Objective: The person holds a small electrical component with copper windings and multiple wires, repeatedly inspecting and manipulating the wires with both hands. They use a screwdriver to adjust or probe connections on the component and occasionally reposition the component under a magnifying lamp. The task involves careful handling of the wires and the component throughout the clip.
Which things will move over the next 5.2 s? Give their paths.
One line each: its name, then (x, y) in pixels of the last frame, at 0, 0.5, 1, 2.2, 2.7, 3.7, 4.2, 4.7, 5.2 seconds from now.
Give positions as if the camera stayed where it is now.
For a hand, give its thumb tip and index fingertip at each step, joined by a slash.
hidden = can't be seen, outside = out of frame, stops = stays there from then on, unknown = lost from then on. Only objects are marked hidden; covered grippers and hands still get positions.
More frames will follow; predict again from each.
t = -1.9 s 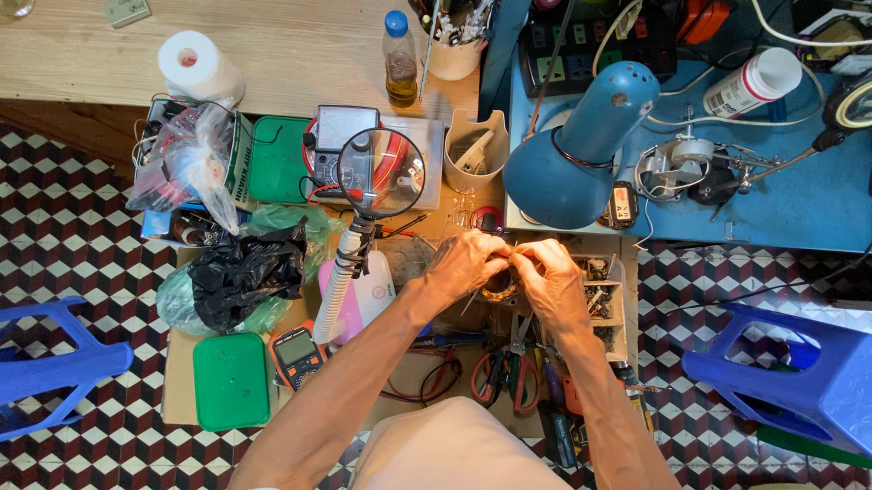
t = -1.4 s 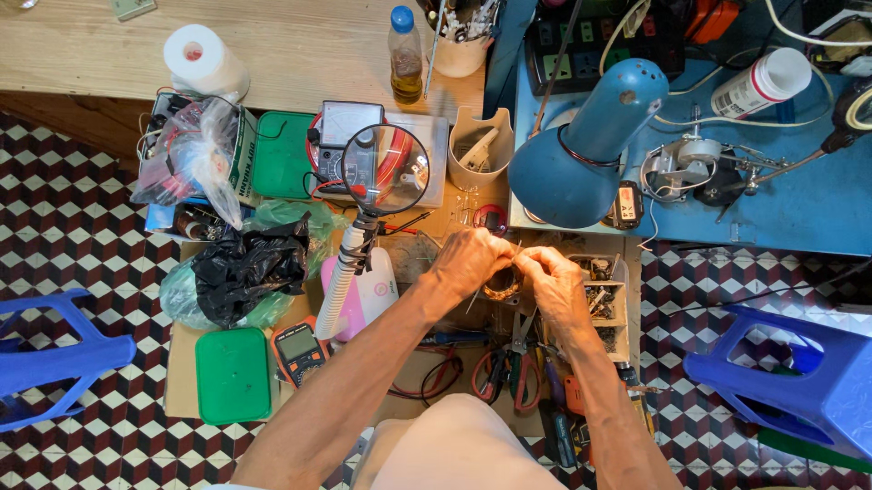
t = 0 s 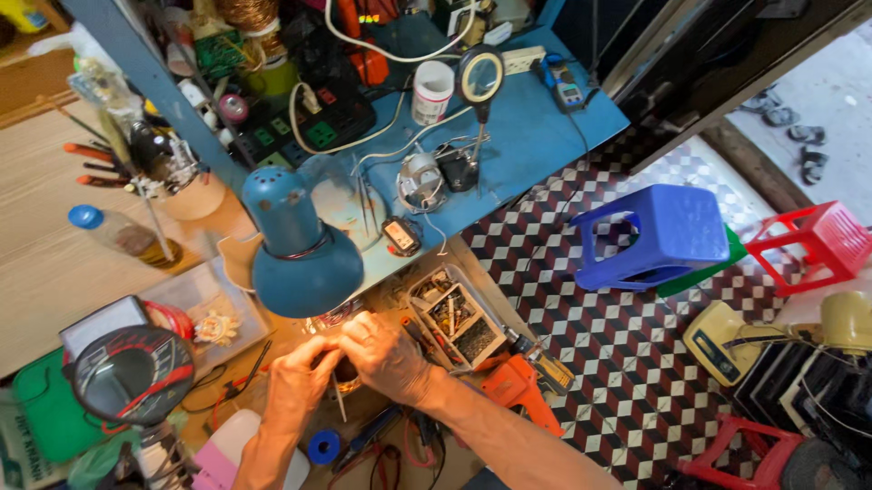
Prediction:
copper-wound motor stator: (345, 372) (344, 357) (347, 349) (333, 349) (329, 349) (327, 350) (337, 348) stops
thin white stick: (339, 397) (343, 387) (343, 380) hidden hidden (332, 351) (339, 355) stops
left hand: (339, 351)/(336, 342) (341, 339)/(340, 327) (345, 337)/(340, 324) (307, 337)/(306, 334) (307, 332)/(306, 333) (306, 362)/(306, 341) (320, 340)/(318, 334) stops
right hand: (354, 349)/(345, 342) (349, 328)/(346, 323) (412, 313)/(413, 300) (356, 346)/(360, 338) (330, 331)/(331, 319) (335, 332)/(335, 319) (342, 332)/(348, 307) (337, 329)/(344, 319) (336, 327)/(345, 320)

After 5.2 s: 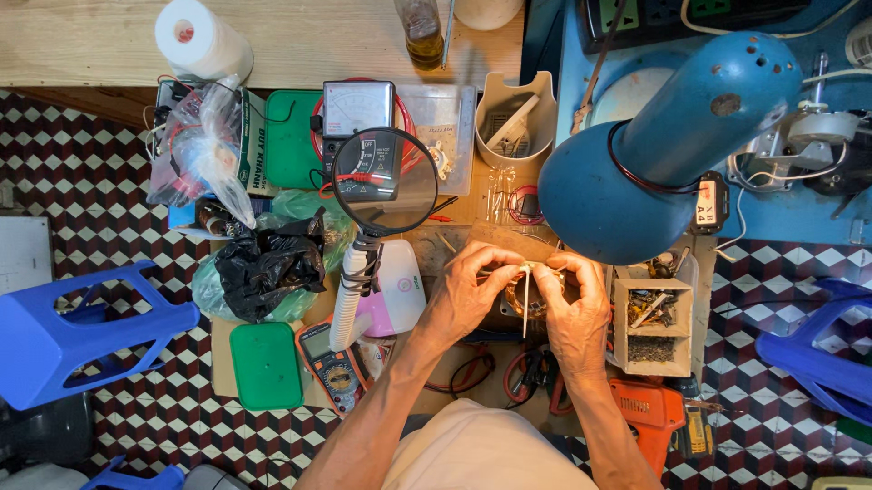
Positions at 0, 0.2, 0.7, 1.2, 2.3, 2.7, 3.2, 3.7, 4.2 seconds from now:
red-handled scissors: (535, 367) (535, 367) (535, 367) (535, 367) (570, 401) (563, 374) (549, 361) (554, 340) (561, 332)
thin white stick: (526, 302) (528, 304) (529, 304) (528, 303) (501, 283) (498, 277) (493, 283) hidden hidden
left hand: (515, 270)/(516, 262) (515, 269)/(516, 258) (517, 275)/(524, 263) (511, 272)/(516, 259) (516, 280)/(511, 274) (512, 278)/(508, 271) (510, 283)/(504, 275) (515, 293)/(513, 282) (511, 292)/(509, 284)
right hand: (539, 269)/(550, 266) (539, 269)/(549, 265) (542, 267)/(547, 266) (569, 281)/(584, 266) (553, 413)/(578, 423) (570, 396)/(552, 409) (575, 376)/(535, 394) (582, 349)/(544, 377) (571, 350)/(559, 367)

